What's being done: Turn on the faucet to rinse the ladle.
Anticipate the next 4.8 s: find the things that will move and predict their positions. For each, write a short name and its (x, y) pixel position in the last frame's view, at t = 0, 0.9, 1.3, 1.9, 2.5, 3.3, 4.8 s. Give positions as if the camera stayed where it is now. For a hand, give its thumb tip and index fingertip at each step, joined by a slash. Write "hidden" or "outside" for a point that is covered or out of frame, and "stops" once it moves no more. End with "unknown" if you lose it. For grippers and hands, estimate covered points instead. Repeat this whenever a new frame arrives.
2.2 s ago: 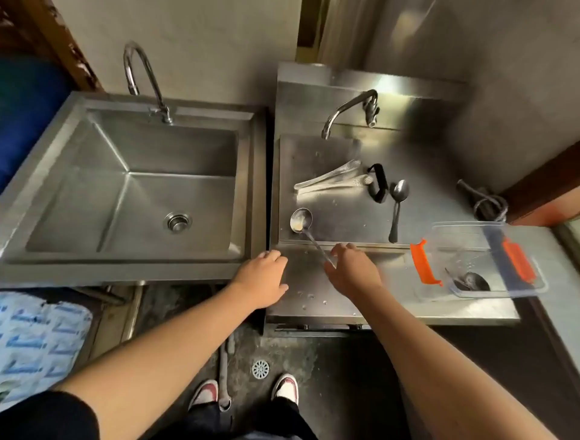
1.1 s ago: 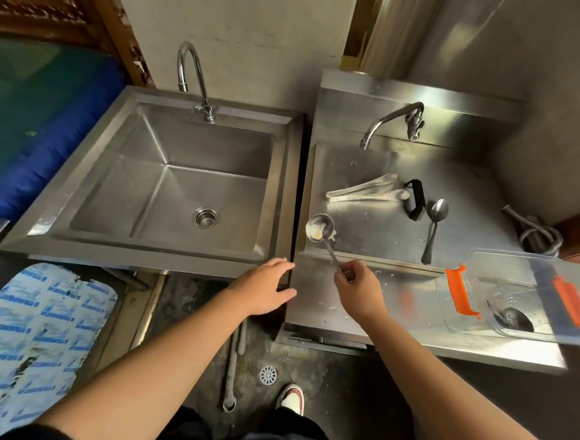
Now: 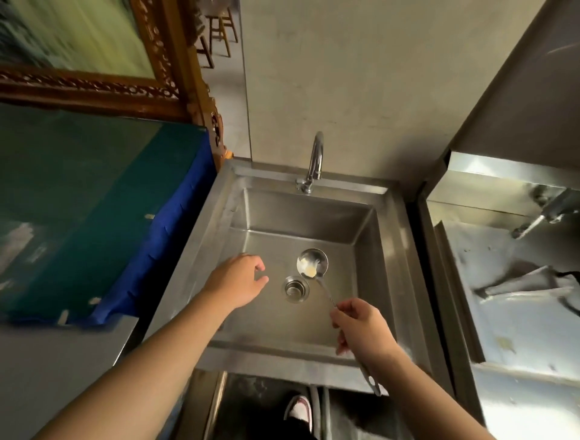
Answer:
steel ladle with patterned handle: (324, 290) (324, 235) (311, 231) (312, 229) stops
left hand: (266, 275)/(263, 267) (301, 194)/(298, 185) (299, 187)/(298, 186) (299, 185)/(294, 188) (299, 182)/(293, 187) (299, 183)/(295, 186) (311, 208)/(310, 208)
right hand: (334, 315)/(333, 317) (324, 249)/(323, 252) (311, 244)/(309, 246) (311, 243)/(309, 243) (315, 241)/(312, 244) (314, 238)/(312, 240) (314, 232)/(312, 235)

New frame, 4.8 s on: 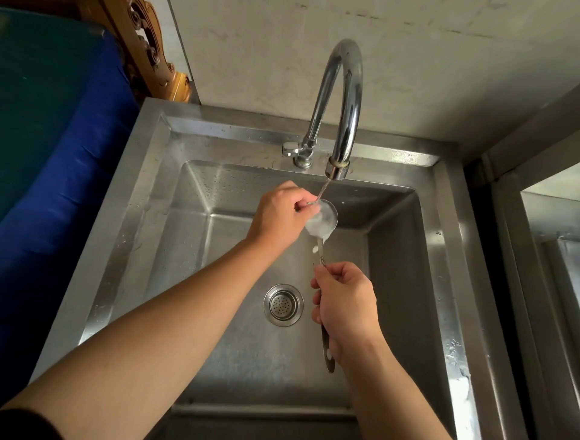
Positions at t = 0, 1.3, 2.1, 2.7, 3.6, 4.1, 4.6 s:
steel ladle with patterned handle: (321, 252) (317, 245) (311, 244) (306, 251) (316, 251) (316, 250) (312, 253)
left hand: (311, 207)/(309, 208) (299, 204)/(303, 199) (299, 199)/(295, 201) (317, 207)/(297, 205) (306, 210)/(305, 202) (313, 229)/(303, 202) (296, 207)/(303, 201)
right hand: (318, 267)/(315, 273) (315, 262)/(314, 267) (311, 267)/(298, 267) (303, 273)/(290, 273) (313, 273)/(299, 275) stops

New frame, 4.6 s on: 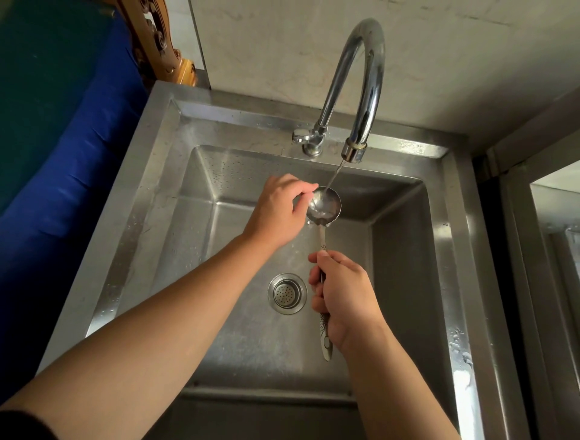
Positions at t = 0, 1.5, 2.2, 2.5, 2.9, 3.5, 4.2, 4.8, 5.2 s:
steel ladle with patterned handle: (322, 239) (332, 228) (328, 228) (327, 232) (327, 234) (336, 224) (322, 235) (328, 231) (323, 234)
left hand: (307, 194)/(313, 187) (295, 178)/(323, 187) (323, 193)/(327, 177) (344, 207)/(326, 181) (340, 180)/(336, 189) (331, 178)/(344, 183) (337, 176)/(337, 190) (308, 179)/(331, 191) (314, 162)/(334, 186)
right hand: (320, 258)/(306, 258) (326, 243)/(311, 240) (333, 246)/(321, 246) (334, 250)/(322, 252) (330, 253)/(320, 254) (330, 245)/(320, 246) (323, 255)/(312, 260) (327, 251)/(317, 241) (325, 250)/(318, 248)

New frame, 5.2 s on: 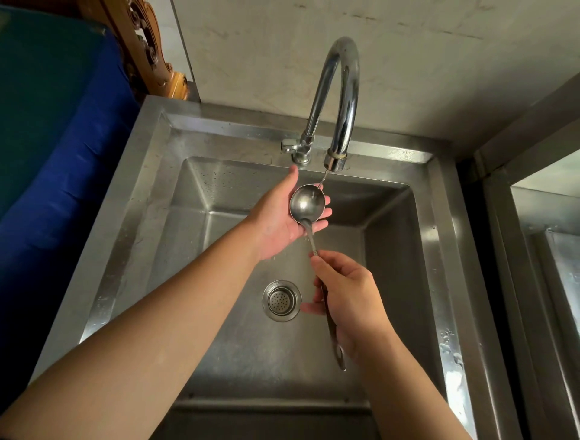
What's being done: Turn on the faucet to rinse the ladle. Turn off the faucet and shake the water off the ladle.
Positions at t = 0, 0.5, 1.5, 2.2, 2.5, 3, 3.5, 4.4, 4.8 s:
steel ladle with patterned handle: (312, 240) (313, 239) (313, 240) (314, 241) (320, 242) (314, 237) (344, 244) (341, 258) (344, 265)
left hand: (300, 171)/(322, 193) (332, 201)/(325, 198) (310, 184)/(307, 203) (325, 197)/(307, 217) (304, 205)/(313, 211) (301, 217)/(288, 218) (296, 187)/(291, 129) (300, 215)/(286, 183) (309, 328)/(311, 334)
right hand: (313, 256)/(306, 254) (311, 256)/(306, 262) (314, 256)/(311, 262) (313, 257)/(312, 262) (318, 259)/(319, 266) (314, 255)/(304, 257) (341, 266)/(330, 262) (336, 276)/(324, 276) (328, 277)/(320, 274)

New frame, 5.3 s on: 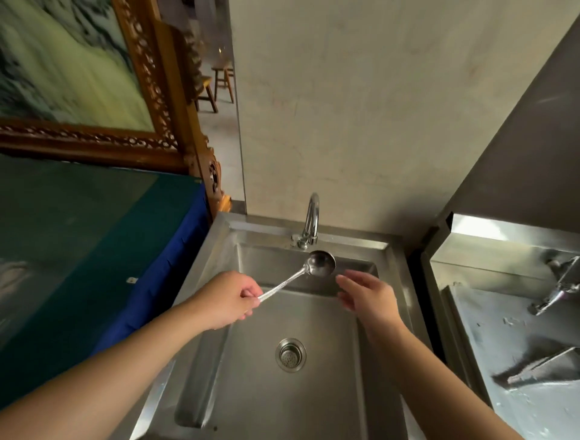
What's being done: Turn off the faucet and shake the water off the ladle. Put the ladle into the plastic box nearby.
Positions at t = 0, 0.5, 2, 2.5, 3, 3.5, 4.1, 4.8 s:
steel ladle with patterned handle: (292, 278) (313, 218) (286, 291) (275, 295) (404, 351) outside outside outside
left hand: (255, 301)/(261, 300) (243, 238)/(259, 233) (209, 295)/(228, 296) (209, 301)/(236, 296) (317, 372)/(327, 362) outside outside outside
right hand: (337, 279)/(342, 276) (361, 234)/(358, 225) (332, 309)/(330, 310) (336, 313)/(336, 311) (490, 356)/(498, 349) outside outside outside

